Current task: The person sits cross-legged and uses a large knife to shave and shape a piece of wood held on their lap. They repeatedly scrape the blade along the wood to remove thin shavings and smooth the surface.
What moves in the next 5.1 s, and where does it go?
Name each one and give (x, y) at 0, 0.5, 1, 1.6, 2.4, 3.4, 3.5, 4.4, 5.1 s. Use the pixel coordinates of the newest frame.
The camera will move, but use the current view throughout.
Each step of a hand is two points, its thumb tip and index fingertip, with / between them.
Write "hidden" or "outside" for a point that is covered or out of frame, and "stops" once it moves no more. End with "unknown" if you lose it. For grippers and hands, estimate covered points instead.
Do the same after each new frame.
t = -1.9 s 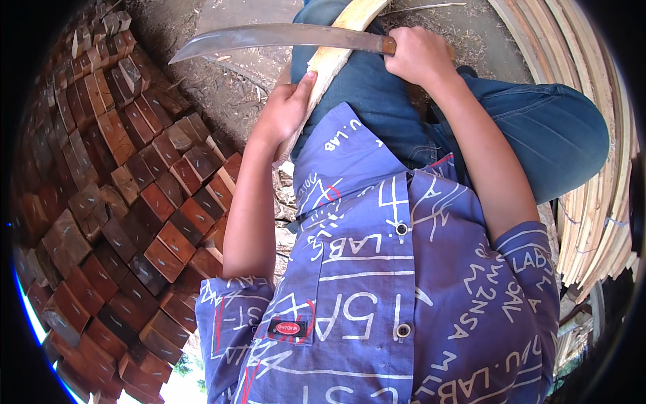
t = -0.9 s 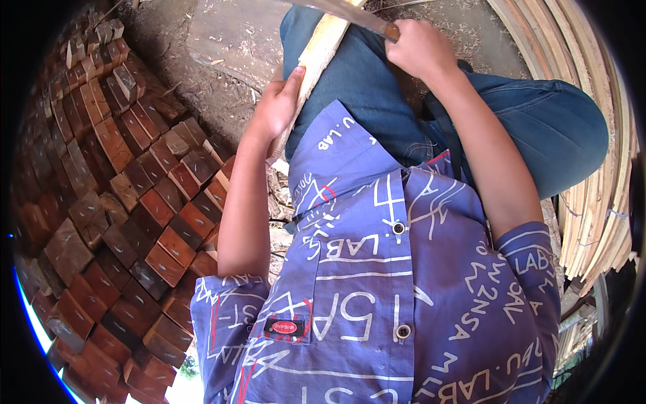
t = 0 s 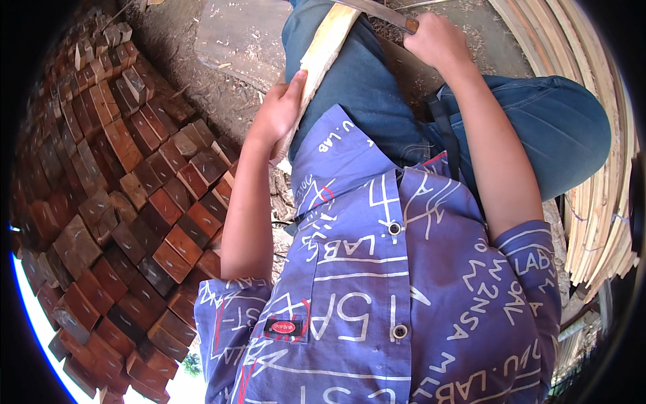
large curved knife with wooden handle: (358, 3) (330, 12) (320, 32) (364, 1) (371, 9) outside outside (289, 38) (304, 8)
long pale wooden strip: (319, 59) (314, 61) (314, 61) (316, 56) (316, 56) (297, 54) (297, 54) (305, 66) (323, 66)
left hand: (300, 73)/(298, 98) (298, 72)/(299, 99) (297, 71)/(296, 98) (301, 68)/(297, 94) (300, 65)/(296, 91) (290, 99)/(292, 106) (291, 102)/(292, 106) (291, 129)/(294, 119) (311, 116)/(308, 109)
right hand: (407, 38)/(413, 32) (402, 45)/(409, 38) (402, 48)/(406, 40) (410, 37)/(417, 32) (407, 38)/(411, 31) (405, 33)/(412, 35) (402, 36)/(408, 37) (366, 65)/(368, 59) (377, 38)/(382, 34)

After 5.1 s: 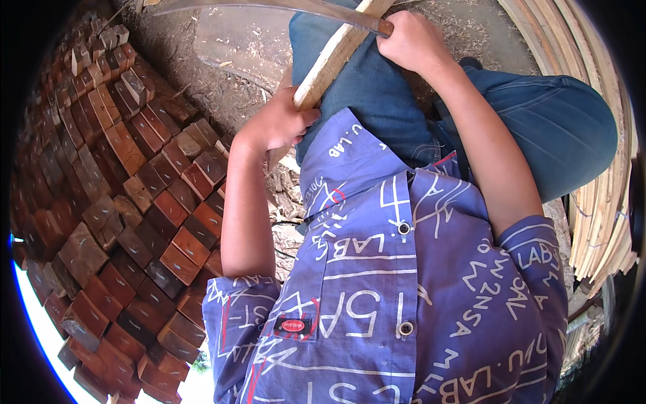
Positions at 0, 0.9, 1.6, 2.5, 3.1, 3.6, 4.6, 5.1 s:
large curved knife with wooden handle: (308, 5) (309, 12) (313, 16) (318, 3) (314, 19) (312, 12) (297, 29) (304, 29)
right hand: (384, 35)/(388, 31) (392, 47)/(396, 35) (399, 36)/(404, 30) (386, 41)/(387, 37) (398, 45)/(404, 37) (396, 39)/(402, 31) (389, 56)/(394, 46) (390, 50)/(395, 42)

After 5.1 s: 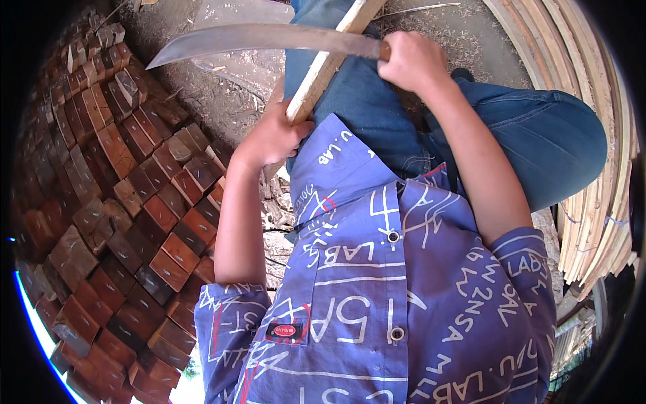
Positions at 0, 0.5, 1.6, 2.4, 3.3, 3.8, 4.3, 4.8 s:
large curved knife with wooden handle: (301, 36) (289, 57) outside (299, 40) (355, 2) (415, 2) (366, 2) (377, 5)
long pale wooden strip: (320, 77) (322, 74) (343, 56) (340, 67) (338, 61) (342, 63) (322, 68) (326, 64)
left hand: (312, 125)/(309, 115) (316, 120)/(311, 116) (320, 108)/(312, 98) (319, 115)/(315, 99) (323, 108)/(316, 92) (322, 119)/(316, 97) (322, 124)/(313, 117) (324, 118)/(317, 105)
right hand: (385, 61)/(390, 53) (374, 70)/(379, 62) (391, 46)/(398, 41) (382, 62)/(390, 56) (410, 49)/(418, 44) (435, 41)/(444, 40) (426, 39)/(431, 37) (428, 43)/(436, 31)

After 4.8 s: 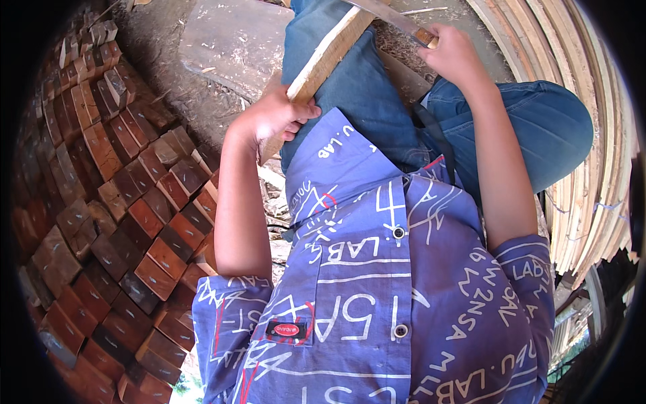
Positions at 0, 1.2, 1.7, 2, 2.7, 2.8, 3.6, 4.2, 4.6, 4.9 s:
large curved knife with wooden handle: (371, 6) (300, 39) (304, 41) (291, 47) (294, 41) (309, 26) (306, 37) (309, 40) (308, 37) (326, 24)
long pale wooden strip: (322, 61) (312, 67) (315, 69) (312, 70) (310, 66) (309, 63) (313, 64) (310, 65) (314, 60) (319, 61)
left hand: (319, 113)/(311, 102) (312, 102)/(311, 101) (311, 102)/(314, 102) (319, 103)/(310, 99) (320, 96)/(307, 96) (316, 94)/(310, 96) (311, 90)/(320, 95) (310, 93)/(315, 97) (322, 100)/(312, 99) (325, 102)/(311, 103)
right hand: (420, 43)/(427, 31) (346, 65)/(368, 50) (350, 67)/(374, 53) (340, 77)/(363, 63) (344, 74)/(368, 63) (350, 63)/(374, 59) (351, 65)/(376, 54) (356, 68)/(379, 56) (362, 70)/(377, 58) (362, 60)/(377, 54)

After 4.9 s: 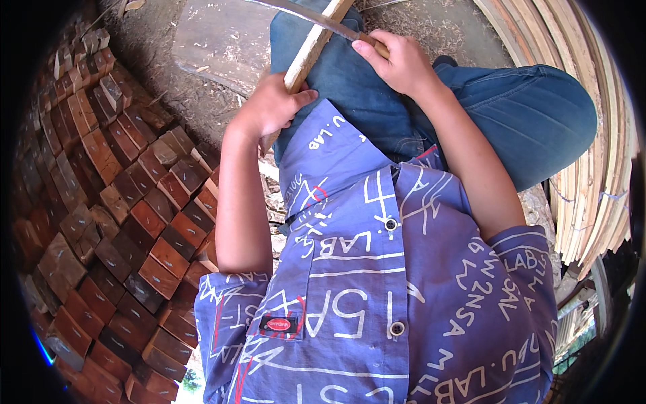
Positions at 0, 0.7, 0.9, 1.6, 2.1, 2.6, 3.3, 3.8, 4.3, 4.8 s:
large curved knife with wooden handle: (313, 16) (303, 22) (334, 5) (344, 5) (374, 3) (371, 0) (323, 13) (298, 41) outside outside
long pale wooden strip: (308, 54) (311, 53) (311, 54) (306, 54) (313, 50) (321, 51) (296, 61) (296, 74) (307, 57) (303, 42)
left hand: (317, 95)/(302, 96) (315, 99)/(302, 99) (317, 100)/(303, 98) (319, 94)/(301, 94) (324, 96)/(303, 94) (317, 98)/(298, 87) (289, 143)/(275, 135) (295, 131)/(290, 110) (292, 117)/(284, 99) (287, 93)/(276, 84)
right hand: (352, 49)/(368, 43) (349, 47)/(371, 41) (366, 34)/(387, 33) (364, 33)/(388, 32) (381, 23)/(401, 28) (373, 21)/(396, 26) (369, 44)/(402, 41) (344, 58)/(379, 42) (437, 5)/(443, 34) (415, 3)/(417, 33)

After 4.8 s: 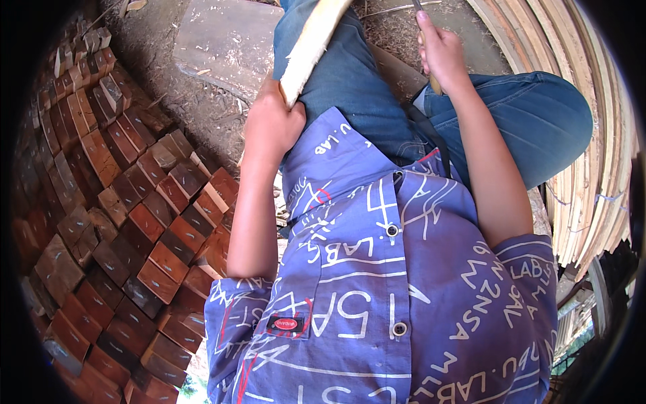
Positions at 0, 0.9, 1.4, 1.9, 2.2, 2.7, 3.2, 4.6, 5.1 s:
large curved knife with wooden handle: (417, 4) (317, 30) (326, 19) (384, 11) (320, 19) (352, 10) (322, 18) (320, 19) (387, 13)
left hand: (291, 101)/(280, 91) (292, 100)/(276, 87) (294, 99)/(279, 86) (293, 97)/(282, 81) stops
right hand: (419, 14)/(419, 44) (361, 54)/(384, 45) (371, 51)/(396, 40) (389, 31)/(406, 31) (363, 48)/(386, 43) (389, 39)/(412, 38) (362, 47)/(387, 43) (362, 45)/(388, 38) (391, 27)/(407, 31)

